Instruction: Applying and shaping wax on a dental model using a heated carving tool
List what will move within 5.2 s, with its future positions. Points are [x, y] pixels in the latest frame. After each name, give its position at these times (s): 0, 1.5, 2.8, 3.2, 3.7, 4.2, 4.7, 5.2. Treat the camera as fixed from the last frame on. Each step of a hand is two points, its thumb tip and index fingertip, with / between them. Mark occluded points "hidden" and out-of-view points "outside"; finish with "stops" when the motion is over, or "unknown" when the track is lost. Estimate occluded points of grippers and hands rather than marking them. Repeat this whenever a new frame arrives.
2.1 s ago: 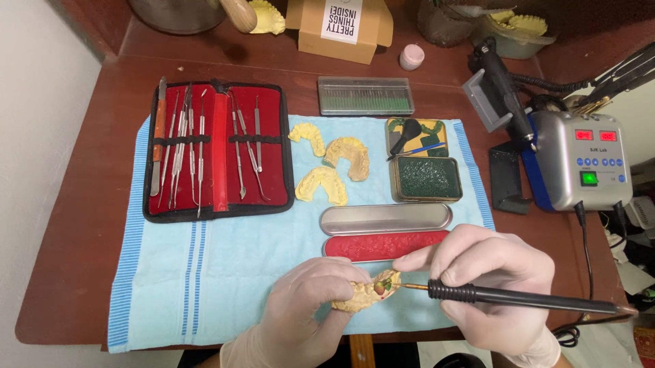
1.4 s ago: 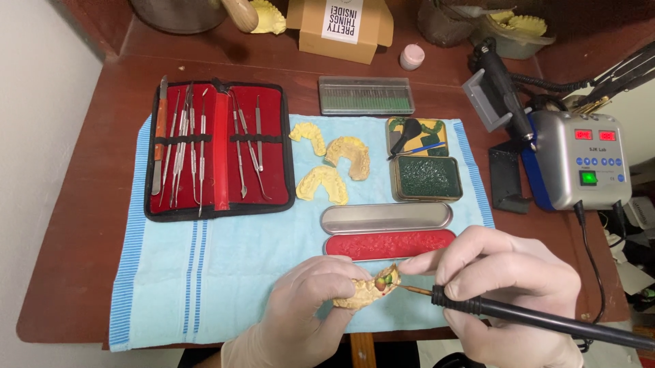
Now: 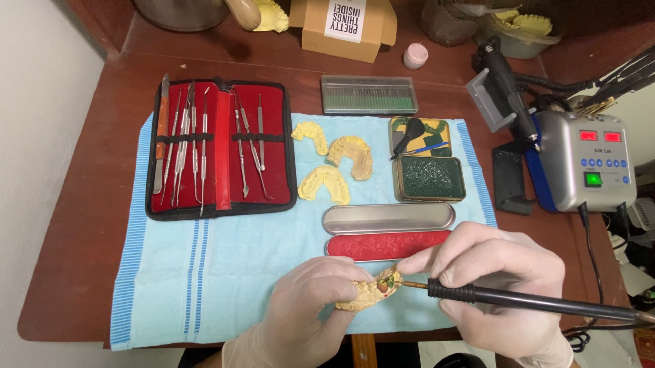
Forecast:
yellow dental model with green and red wax: [369, 291] [369, 292] [346, 266] [344, 262] [338, 261] [347, 269] [350, 260] [351, 266]
black electric wax carving pen: [520, 301] [516, 298] [495, 256] [480, 253] [473, 254] stops
left hand: [359, 296]/[353, 293] [356, 295]/[352, 297] [341, 282]/[313, 218] [336, 271]/[332, 223] [329, 271]/[325, 219] [341, 274]/[341, 233] [358, 296]/[348, 224] [367, 303]/[351, 232]
right hand: [430, 294]/[445, 291] [432, 295]/[445, 290] [439, 255]/[449, 241] [429, 249]/[437, 240] [424, 250]/[430, 241] stops

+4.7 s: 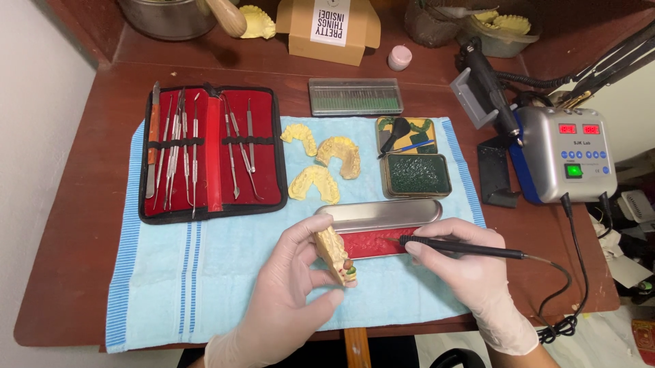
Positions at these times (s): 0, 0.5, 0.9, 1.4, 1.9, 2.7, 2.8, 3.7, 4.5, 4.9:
left hand: [344, 291]/[332, 221] [353, 297]/[335, 229] [353, 296]/[328, 217] [365, 308]/[336, 221] [353, 292]/[333, 208] [353, 288]/[330, 209] [353, 287]/[329, 209] [356, 290]/[333, 215] stops

